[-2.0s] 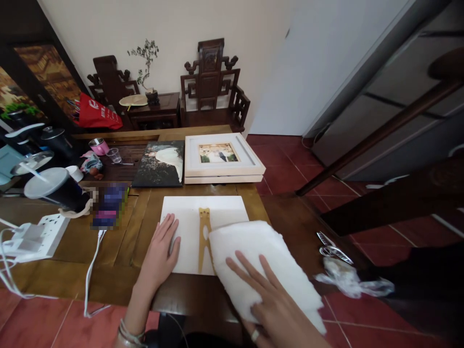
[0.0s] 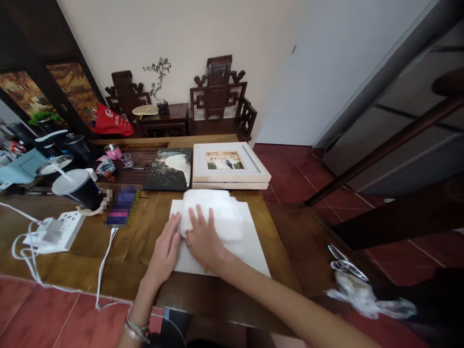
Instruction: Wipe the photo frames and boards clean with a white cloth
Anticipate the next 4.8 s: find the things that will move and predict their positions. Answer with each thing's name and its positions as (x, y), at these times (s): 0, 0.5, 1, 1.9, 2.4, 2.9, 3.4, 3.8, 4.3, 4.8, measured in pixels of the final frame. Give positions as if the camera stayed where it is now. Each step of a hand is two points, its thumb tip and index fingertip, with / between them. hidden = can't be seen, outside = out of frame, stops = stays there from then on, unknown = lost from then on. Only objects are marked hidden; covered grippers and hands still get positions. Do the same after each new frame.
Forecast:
white cloth: (212, 217) (227, 243) (202, 207) (255, 226) (265, 271) (248, 219) (268, 268) (240, 224) (230, 245) (213, 254)
left hand: (177, 233)/(180, 216) (182, 236)/(187, 220) stops
right hand: (183, 239)/(186, 234) (195, 260)/(199, 262) (179, 213)/(186, 218) (233, 237)/(239, 250) (240, 293)/(244, 308) (225, 229)/(229, 240) (246, 289)/(258, 304) (214, 234)/(216, 243) (211, 261)/(209, 265) (190, 291)/(188, 282)

